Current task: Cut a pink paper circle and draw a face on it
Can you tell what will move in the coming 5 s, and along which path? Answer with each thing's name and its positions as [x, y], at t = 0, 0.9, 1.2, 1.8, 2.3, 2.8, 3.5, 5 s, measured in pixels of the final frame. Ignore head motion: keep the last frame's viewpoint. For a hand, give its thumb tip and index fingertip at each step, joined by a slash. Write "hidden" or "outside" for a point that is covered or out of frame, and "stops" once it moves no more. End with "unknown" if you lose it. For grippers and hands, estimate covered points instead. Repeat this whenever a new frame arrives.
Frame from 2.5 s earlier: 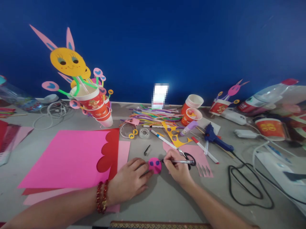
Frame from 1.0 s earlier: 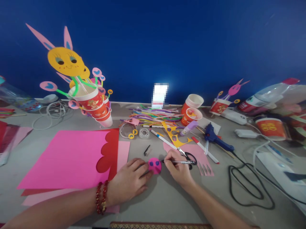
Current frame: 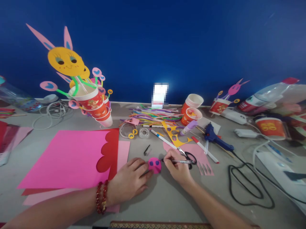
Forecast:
right hand: [167, 158]/[168, 164] [166, 159]/[168, 165] [165, 159]/[167, 165] [166, 158]/[167, 164] [166, 160]/[167, 165] [165, 160]/[167, 165] [165, 158]/[167, 163] [164, 156]/[164, 156]

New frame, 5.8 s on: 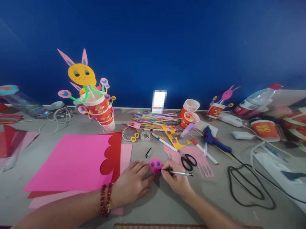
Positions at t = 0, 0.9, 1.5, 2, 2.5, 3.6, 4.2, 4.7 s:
black pen with clear barrel: [176, 172] [176, 172] [175, 172] [175, 173] [175, 172] [177, 171] [177, 171] [182, 170]
right hand: [165, 169]/[166, 174] [164, 168]/[163, 173] [163, 168]/[164, 174] [164, 168]/[164, 173] [164, 168]/[165, 174] [166, 165]/[166, 172] [166, 166]/[167, 173] [169, 164]/[169, 168]

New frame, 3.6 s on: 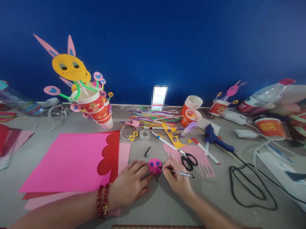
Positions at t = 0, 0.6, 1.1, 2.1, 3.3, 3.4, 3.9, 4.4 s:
black pen with clear barrel: [178, 172] [178, 173] [183, 172] [223, 168] [192, 162] [192, 169] [199, 182] [186, 174]
black pen cap: [148, 151] [148, 151] [148, 151] [148, 151] [171, 160] [172, 165] [178, 180] [174, 177]
left hand: [150, 191]/[155, 175] [150, 191]/[155, 175] [150, 192]/[155, 175] [143, 170]/[144, 172] [166, 163]/[167, 164] [167, 167]/[167, 168] [171, 180]/[170, 181] [180, 189]/[164, 178]
right hand: [166, 166]/[166, 173] [166, 167]/[167, 174] [169, 165]/[169, 170] [208, 156]/[208, 156] [186, 159]/[179, 163] [185, 164]/[175, 164] [191, 174]/[164, 166] [180, 168]/[164, 166]

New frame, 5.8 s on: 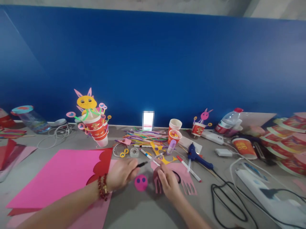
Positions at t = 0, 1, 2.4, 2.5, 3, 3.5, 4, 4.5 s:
black pen with clear barrel: [135, 167] [138, 160] stops
black pen cap: [142, 164] [132, 161] stops
white marker with blue tip: [152, 160] [150, 169] [155, 180] [155, 181] [153, 182] [159, 186] [150, 199] [145, 187]
left hand: [139, 170]/[136, 172] [136, 170]/[136, 166] [133, 198]/[137, 191] [133, 199]/[137, 192] [133, 199]/[137, 192] [133, 193]/[136, 189] [133, 195]/[131, 197] [138, 193]/[135, 188]
right hand: [157, 166]/[155, 162] [159, 168]/[158, 166] [145, 177]/[145, 182] [145, 178]/[145, 182] [144, 179]/[144, 183] [146, 181]/[145, 182] [137, 195]/[137, 197] [150, 174]/[154, 186]

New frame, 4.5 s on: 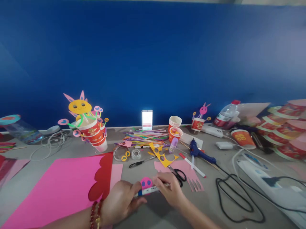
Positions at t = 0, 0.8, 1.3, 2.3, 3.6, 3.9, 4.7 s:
white marker with blue tip: [151, 190] [154, 175] [155, 175] [143, 165] stops
white marker with black tip: [144, 147] [144, 147] [144, 147] [147, 146] [169, 185] [165, 172] [159, 182]
left hand: [144, 198]/[140, 193] [154, 177]/[146, 173] [151, 177]/[146, 174] [148, 147]/[148, 141] [144, 192]/[141, 202] [138, 200]/[134, 202] [138, 203]/[142, 199]
right hand: [155, 177]/[161, 189] [161, 164]/[161, 177] [160, 163]/[159, 171] [158, 167]/[158, 172] [160, 178]/[163, 184] [156, 169]/[160, 173] [150, 182]/[151, 185]

